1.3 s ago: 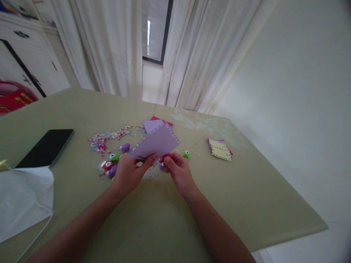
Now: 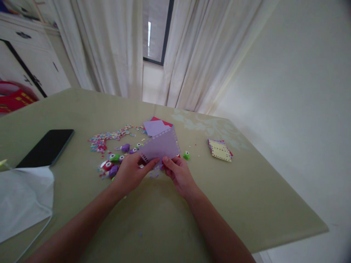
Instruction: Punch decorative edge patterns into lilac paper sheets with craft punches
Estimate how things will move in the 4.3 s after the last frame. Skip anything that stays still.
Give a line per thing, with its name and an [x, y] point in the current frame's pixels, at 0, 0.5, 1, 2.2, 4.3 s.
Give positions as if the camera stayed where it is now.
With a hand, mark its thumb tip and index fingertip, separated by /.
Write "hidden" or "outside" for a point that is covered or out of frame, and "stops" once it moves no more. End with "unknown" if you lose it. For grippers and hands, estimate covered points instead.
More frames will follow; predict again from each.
lilac paper sheet with punched edges: [160, 146] [160, 147] [160, 147] [152, 139] [137, 130]
left hand: [158, 160]/[155, 164] [159, 161]/[157, 162] [160, 160]/[157, 162] [154, 154]/[152, 161] [136, 142]/[133, 150]
right hand: [163, 157]/[165, 166] [163, 157]/[164, 167] [163, 157]/[165, 167] [171, 155]/[167, 157] [135, 199]/[134, 193]

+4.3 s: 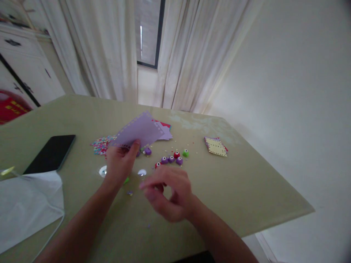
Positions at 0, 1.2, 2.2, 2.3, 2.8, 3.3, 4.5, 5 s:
lilac paper sheet with punched edges: [139, 131] [137, 134] [147, 137] [149, 138] [149, 138] [148, 138] [152, 143] [156, 143]
left hand: [139, 142]/[136, 151] [145, 148]/[147, 159] [152, 152]/[151, 166] [152, 152]/[151, 166] [152, 151]/[151, 166] [151, 151]/[150, 167] [158, 156]/[155, 163] [159, 157]/[154, 162]
right hand: [143, 191]/[141, 187] [167, 152]/[164, 157] [156, 166]/[159, 157] [156, 166]/[159, 158] [157, 165]/[159, 158] [156, 165]/[159, 159] [166, 152]/[164, 158] [166, 152]/[166, 161]

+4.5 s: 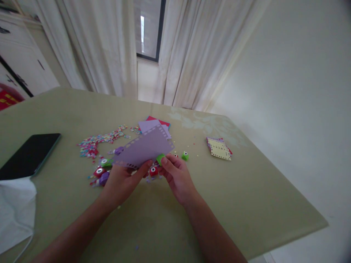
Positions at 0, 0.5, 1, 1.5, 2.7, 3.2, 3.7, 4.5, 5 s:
lilac paper sheet with punched edges: [146, 146] [151, 146] [153, 147] [153, 148] [139, 143] [139, 143] [139, 140] [91, 119] [121, 133]
green craft punch: [161, 159] [161, 164] [159, 167] [159, 168] [163, 171] [144, 178] [143, 178] [144, 172] [145, 169]
red craft punch: hidden hidden hidden hidden hidden hidden hidden [116, 175] [130, 171]
left hand: [153, 162]/[148, 170] [154, 163]/[148, 168] [153, 161]/[147, 170] [154, 162]/[148, 172] [146, 158]/[142, 168] [146, 158]/[142, 166] [143, 154]/[143, 157] [95, 127]/[106, 134] [130, 149]/[124, 152]
right hand: [162, 159]/[160, 164] [161, 158]/[162, 168] [159, 160]/[161, 170] [158, 159]/[162, 173] [151, 165]/[152, 171] [139, 185]/[141, 177] [145, 173]/[142, 170] [136, 179]/[133, 167] [117, 195]/[118, 188]

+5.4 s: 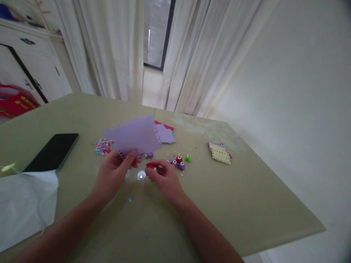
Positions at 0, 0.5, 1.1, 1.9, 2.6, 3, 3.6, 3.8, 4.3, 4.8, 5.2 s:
lilac paper sheet with punched edges: [134, 136] [144, 144] [145, 145] [150, 151] [151, 153] [150, 156] [151, 152] [151, 153] [151, 153] [153, 152] [159, 154]
red craft punch: [151, 167] [159, 166] [159, 165] [159, 168] hidden hidden [159, 169] [159, 169] [159, 169] [162, 169] [162, 172]
left hand: [138, 151]/[135, 156] [148, 161]/[145, 163] [148, 160]/[144, 162] [150, 167]/[147, 169] [153, 170]/[150, 172] [153, 170]/[151, 174] [152, 169]/[149, 171] [152, 169]/[149, 170] [152, 169]/[149, 172] [155, 173]/[154, 164] [154, 172]/[156, 164]
right hand: [144, 172]/[147, 168] [159, 162]/[155, 167] [152, 166]/[156, 169] [160, 161]/[160, 175] [160, 160]/[162, 175] [156, 163]/[158, 170] [161, 160]/[163, 174] [161, 160]/[163, 175] [159, 161]/[161, 174] [165, 156]/[162, 172] [166, 153]/[154, 171]

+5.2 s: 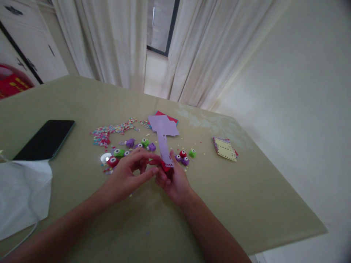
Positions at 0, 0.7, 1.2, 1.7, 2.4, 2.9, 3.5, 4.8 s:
lilac paper sheet with punched edges: [163, 148] [163, 144] [163, 148] [153, 165] [140, 146] [138, 151] [144, 150] [146, 142]
red craft punch: [166, 167] [164, 170] [163, 170] [164, 164] [156, 161] [156, 163] [156, 167] [156, 163]
left hand: [157, 167]/[160, 159] [157, 167]/[160, 165] [157, 167]/[160, 166] [160, 175]/[161, 163] [161, 166]/[157, 159] [157, 167]/[156, 161] [162, 171]/[155, 167] [149, 154]/[143, 169]
right hand: [171, 148]/[157, 166] [161, 159]/[155, 171] [159, 165]/[155, 169] [169, 152]/[171, 151] [154, 166]/[158, 155] [147, 173]/[154, 155] [147, 174]/[148, 162] [147, 171]/[154, 162]

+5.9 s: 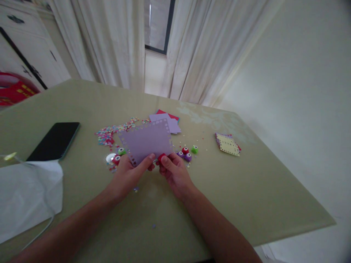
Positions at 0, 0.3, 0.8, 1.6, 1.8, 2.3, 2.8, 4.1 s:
lilac paper sheet with punched edges: [148, 142] [148, 143] [148, 141] [149, 144] [147, 143] [150, 144] [148, 142] [138, 137]
left hand: [155, 156]/[151, 166] [154, 156]/[150, 167] [151, 153]/[149, 164] [155, 157]/[151, 166] [154, 157]/[150, 166] [155, 156]/[151, 165] [154, 156]/[149, 166] [147, 150]/[145, 167]
right hand: [161, 157]/[161, 159] [159, 159]/[160, 161] [156, 164]/[156, 163] [161, 161]/[162, 165] [159, 161]/[160, 165] [159, 161]/[159, 162] [161, 157]/[158, 164] [152, 163]/[152, 165]

